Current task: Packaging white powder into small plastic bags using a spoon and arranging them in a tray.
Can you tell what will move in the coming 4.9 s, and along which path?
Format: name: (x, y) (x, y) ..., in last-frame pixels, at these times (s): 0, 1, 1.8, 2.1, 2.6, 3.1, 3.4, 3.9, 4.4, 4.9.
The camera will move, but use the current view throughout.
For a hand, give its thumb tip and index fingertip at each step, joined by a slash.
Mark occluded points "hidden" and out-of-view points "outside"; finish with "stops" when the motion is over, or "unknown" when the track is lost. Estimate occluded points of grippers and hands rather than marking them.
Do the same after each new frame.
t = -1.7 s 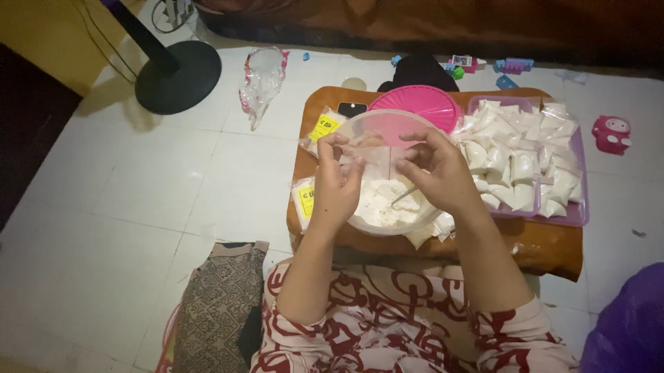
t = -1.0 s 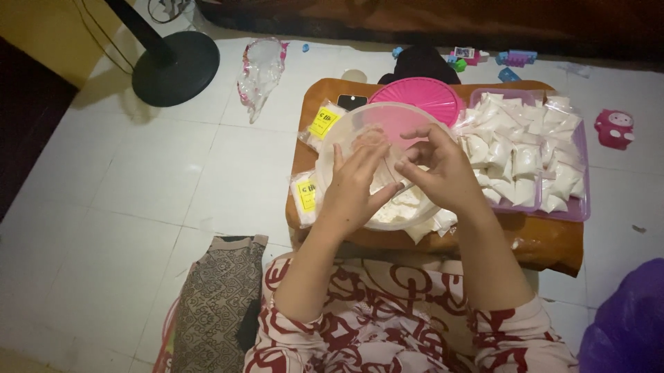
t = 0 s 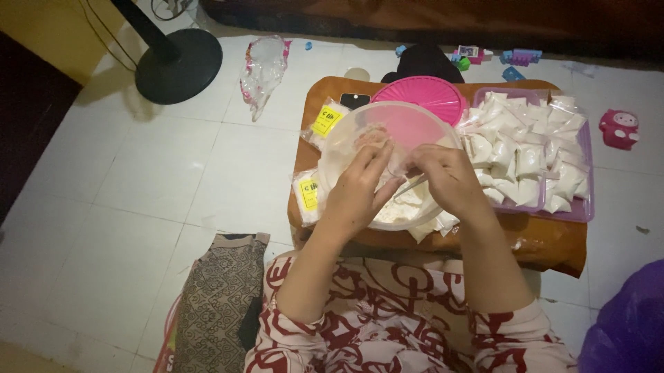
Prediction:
small clear plastic bag: (395, 164) (393, 170) (362, 164) (360, 162) (357, 161) (355, 161) (369, 155) (388, 155) (388, 158) (383, 158)
long metal spoon: (411, 185) (411, 185) (407, 186) (407, 192) (386, 137) (384, 140) (421, 117) (463, 110) (453, 124) (428, 153)
left hand: (401, 179)/(392, 143) (403, 184)/(383, 166) (386, 160)/(367, 163) (384, 159)/(367, 163) (380, 157)/(365, 163) (380, 157)/(365, 162) (390, 158)/(366, 161) (398, 168)/(383, 148) (399, 168)/(382, 160) (399, 166)/(385, 152)
right hand: (417, 154)/(400, 170) (415, 154)/(399, 181) (428, 171)/(423, 170) (433, 176)/(428, 181) (394, 131)/(401, 129) (392, 134)/(398, 131) (445, 100)/(449, 101) (516, 84)/(520, 90) (496, 97)/(503, 101) (454, 154)/(465, 156)

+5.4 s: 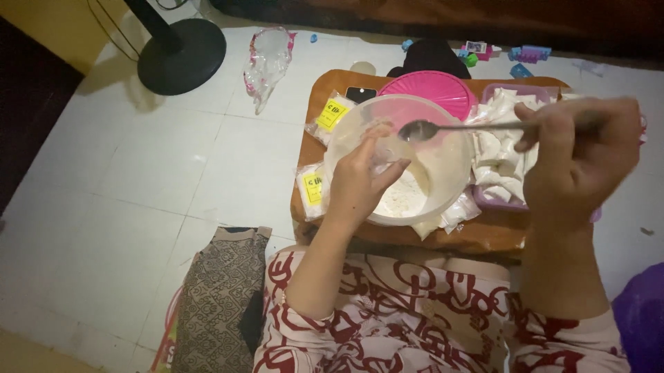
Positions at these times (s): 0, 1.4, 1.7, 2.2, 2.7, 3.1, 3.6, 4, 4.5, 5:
small clear plastic bag: (386, 153) (378, 152) (394, 152) (395, 151) (393, 153) (371, 151) (374, 152) (376, 152) (393, 152) (394, 153)
long metal spoon: (488, 126) (419, 113) (466, 96) (472, 111) (433, 156) (463, 124) (391, 144) (406, 132) (478, 108) (474, 114)
left hand: (407, 164)/(391, 132) (400, 158)/(379, 149) (407, 165)/(388, 137) (407, 163)/(388, 141) (411, 164)/(394, 134) (394, 151)/(378, 141) (402, 160)/(377, 151) (405, 158)/(380, 148) (403, 165)/(387, 134) (408, 167)/(389, 138)
right hand: (555, 110)/(568, 116) (454, 92)/(461, 93) (522, 65)/(536, 67) (524, 79)/(541, 82) (455, 157)/(473, 148) (504, 115)/(522, 122) (390, 146)/(395, 141) (408, 125)/(417, 121) (528, 78)/(544, 74) (511, 88)/(533, 90)

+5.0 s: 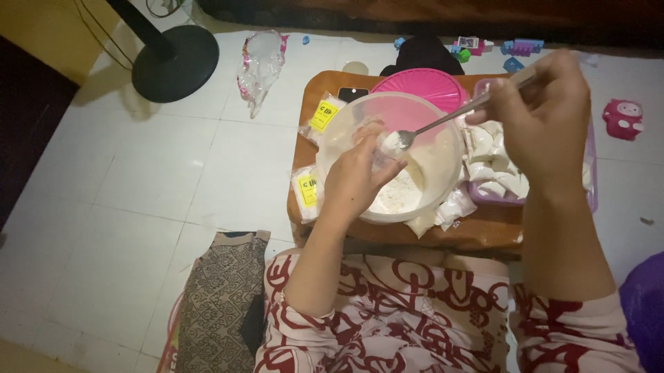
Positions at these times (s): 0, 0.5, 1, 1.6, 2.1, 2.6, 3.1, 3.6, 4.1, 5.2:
small clear plastic bag: (387, 150) (378, 151) (360, 150) (360, 148) (385, 147) (387, 149) (383, 150) (375, 146) (349, 141) (365, 144)
long metal spoon: (464, 109) (430, 147) (384, 127) (397, 131) (465, 99) (460, 109) (414, 146) (421, 151) (386, 131) (457, 106)
left hand: (401, 164)/(382, 136) (401, 163)/(384, 129) (397, 151)/(368, 139) (392, 151)/(365, 144) (399, 162)/(381, 129) (401, 163)/(381, 130) (401, 163)/(377, 130) (394, 155)/(380, 129) (376, 142)/(356, 135) (391, 150)/(370, 137)
right hand: (499, 82)/(520, 83) (461, 147)/(479, 147) (395, 122)/(402, 116) (401, 124)/(409, 120) (513, 69)/(526, 72) (501, 81)/(522, 81) (431, 135)/(454, 132) (457, 162)/(476, 162) (393, 125)/(399, 122) (496, 82)/(511, 84)

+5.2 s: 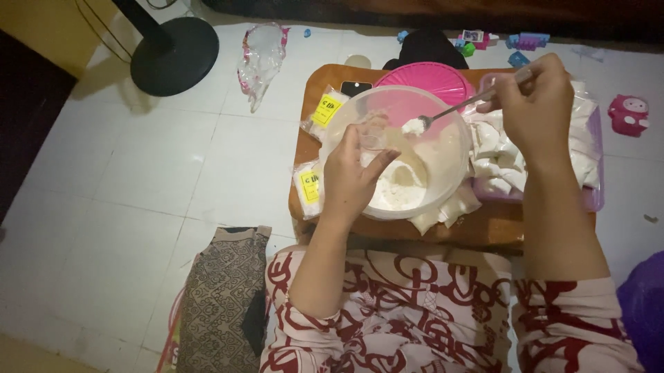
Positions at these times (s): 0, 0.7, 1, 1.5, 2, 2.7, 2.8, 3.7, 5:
small clear plastic bag: (371, 142) (392, 147) (390, 147) (361, 145) (360, 146) (385, 141) (389, 142) (381, 144) (369, 143)
long metal spoon: (465, 104) (469, 106) (416, 148) (446, 94) (390, 154) (456, 93) (467, 89) (431, 148) (437, 115)
left hand: (398, 148)/(377, 135) (408, 161)/(386, 130) (407, 160)/(387, 129) (390, 145)/(366, 136) (391, 147)/(365, 145) (401, 153)/(379, 127) (403, 156)/(385, 123) (402, 150)/(381, 129) (391, 143)/(370, 138)
right hand: (505, 79)/(521, 81) (514, 77)/(535, 77) (431, 145)/(452, 137) (491, 76)/(502, 84) (396, 141)/(403, 138) (506, 67)/(520, 71) (524, 55)/(546, 57) (455, 152)/(475, 159) (479, 93)/(485, 93)

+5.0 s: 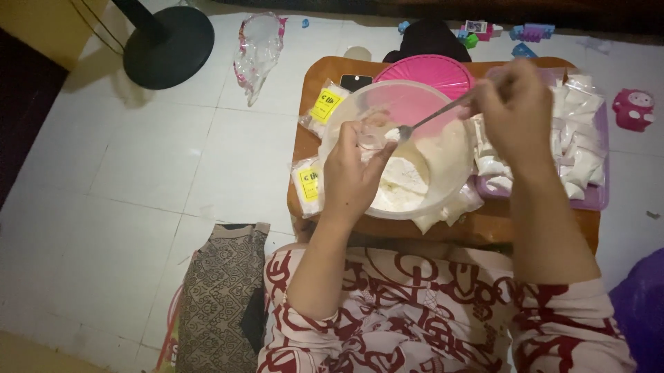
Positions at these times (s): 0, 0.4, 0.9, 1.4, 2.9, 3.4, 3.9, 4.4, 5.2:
small clear plastic bag: (370, 141) (387, 143) (384, 149) (372, 144) (351, 131) (376, 137) (386, 144) (378, 145) (366, 138)
long metal spoon: (441, 111) (478, 99) (426, 157) (483, 113) (390, 156) (459, 94) (474, 95) (428, 138) (398, 161)
left hand: (394, 142)/(371, 136) (401, 158)/(384, 122) (401, 158)/(385, 121) (391, 145)/(383, 120) (377, 129)/(365, 123) (399, 139)/(377, 136) (402, 153)/(379, 145) (396, 151)/(382, 141) (400, 142)/(372, 129)
right hand: (484, 89)/(492, 89) (552, 65)/(569, 69) (450, 164)/(462, 164) (548, 109)/(565, 110) (392, 139)/(392, 142) (511, 57)/(499, 59) (527, 63)/(524, 56) (452, 182)/(467, 155) (395, 148)/(392, 150)

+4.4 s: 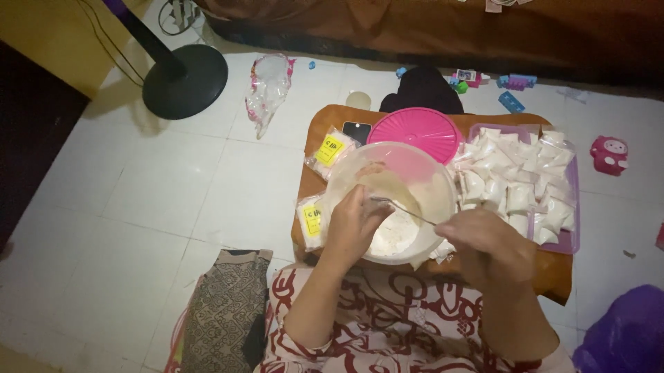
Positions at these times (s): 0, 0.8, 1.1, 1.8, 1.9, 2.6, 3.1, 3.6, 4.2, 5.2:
small clear plastic bag: (373, 205) (362, 202) (361, 200) (380, 197) (382, 196) (380, 200) (375, 200) (363, 197) stops
long metal spoon: (413, 214) (392, 210) (390, 209) (458, 157) (461, 162) (405, 204) (425, 207) (394, 185) (387, 188) (388, 201)
left hand: (389, 211)/(377, 202) (391, 210)/(368, 191) (388, 207)/(366, 188) (395, 207)/(374, 189) (397, 205)/(375, 195) (401, 203)/(379, 197) (396, 205)/(378, 194) (382, 201)/(371, 190) (388, 203)/(368, 193) (392, 204)/(367, 194)
right hand: (432, 253)/(445, 232) (389, 199)/(387, 199) (392, 193)/(389, 189) (498, 147)/(507, 133) (503, 149)/(513, 134) (426, 210)/(420, 212) (458, 220)/(443, 221) (399, 174)/(395, 176) (397, 174)/(393, 177) (391, 193)/(387, 191)

